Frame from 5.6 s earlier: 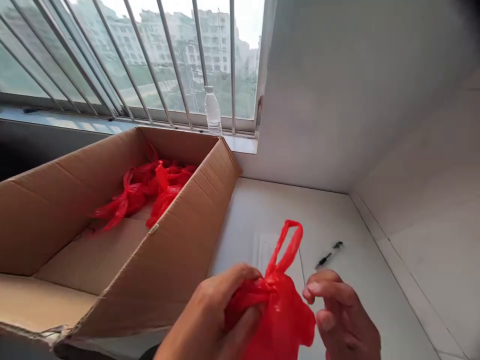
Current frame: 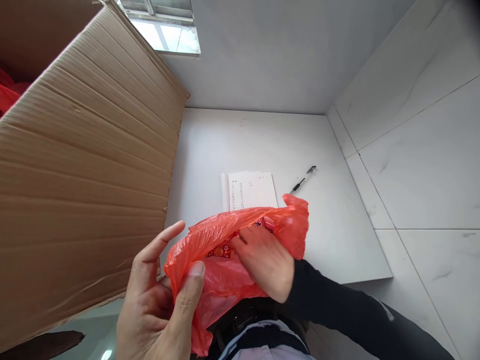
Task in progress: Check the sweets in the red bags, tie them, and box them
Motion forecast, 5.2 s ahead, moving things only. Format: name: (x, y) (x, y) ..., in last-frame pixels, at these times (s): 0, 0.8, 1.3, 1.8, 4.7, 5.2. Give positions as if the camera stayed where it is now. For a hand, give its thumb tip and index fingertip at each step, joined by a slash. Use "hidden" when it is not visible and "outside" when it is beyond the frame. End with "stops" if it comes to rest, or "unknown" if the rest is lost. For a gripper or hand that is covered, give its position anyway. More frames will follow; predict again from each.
red plastic bag of sweets: (233, 262) (227, 270) (228, 274) (231, 275) (242, 341) (240, 288)
right hand: (248, 245)/(240, 249) (244, 244)/(245, 262) (248, 248)/(244, 261) (250, 252)/(234, 239) unknown

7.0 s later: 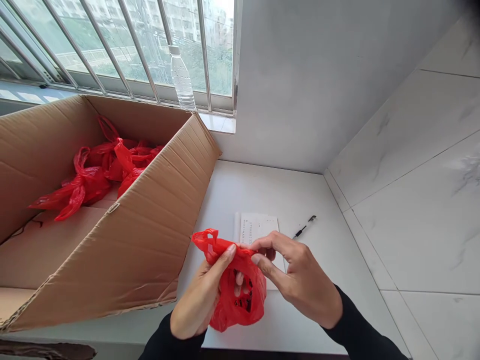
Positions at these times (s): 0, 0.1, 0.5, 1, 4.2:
red plastic bag of sweets: (239, 290) (235, 290) (240, 297) (242, 305) (61, 186)
red plastic bag of sweets: (87, 186) (87, 186) (87, 186) (87, 186) (223, 294)
left hand: (238, 247)/(244, 264) (235, 246)/(243, 250) (246, 284)/(233, 283) (230, 278)/(243, 279) (189, 280)/(201, 262)
right hand: (257, 261)/(248, 259) (253, 270)/(246, 270) (250, 244)/(238, 256) (240, 264)/(237, 264) (279, 264)/(266, 250)

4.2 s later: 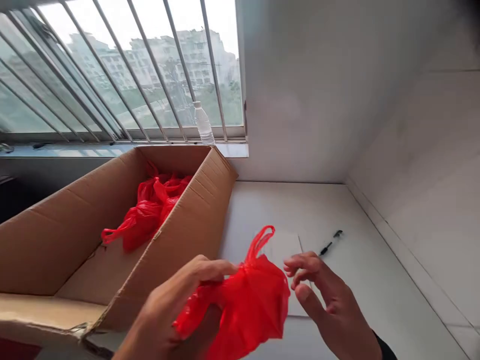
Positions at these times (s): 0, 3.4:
red plastic bag of sweets: (244, 305) (276, 316)
left hand: (218, 292)/(227, 278) (261, 306)/(246, 299)
right hand: (297, 282)/(285, 269) (281, 334)/outside

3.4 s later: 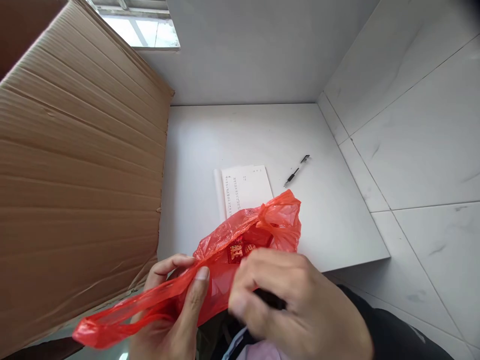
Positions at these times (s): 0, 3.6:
left hand: (207, 270)/(189, 264) (208, 258)/(203, 244)
right hand: (234, 298)/(235, 321) (266, 236)/(267, 245)

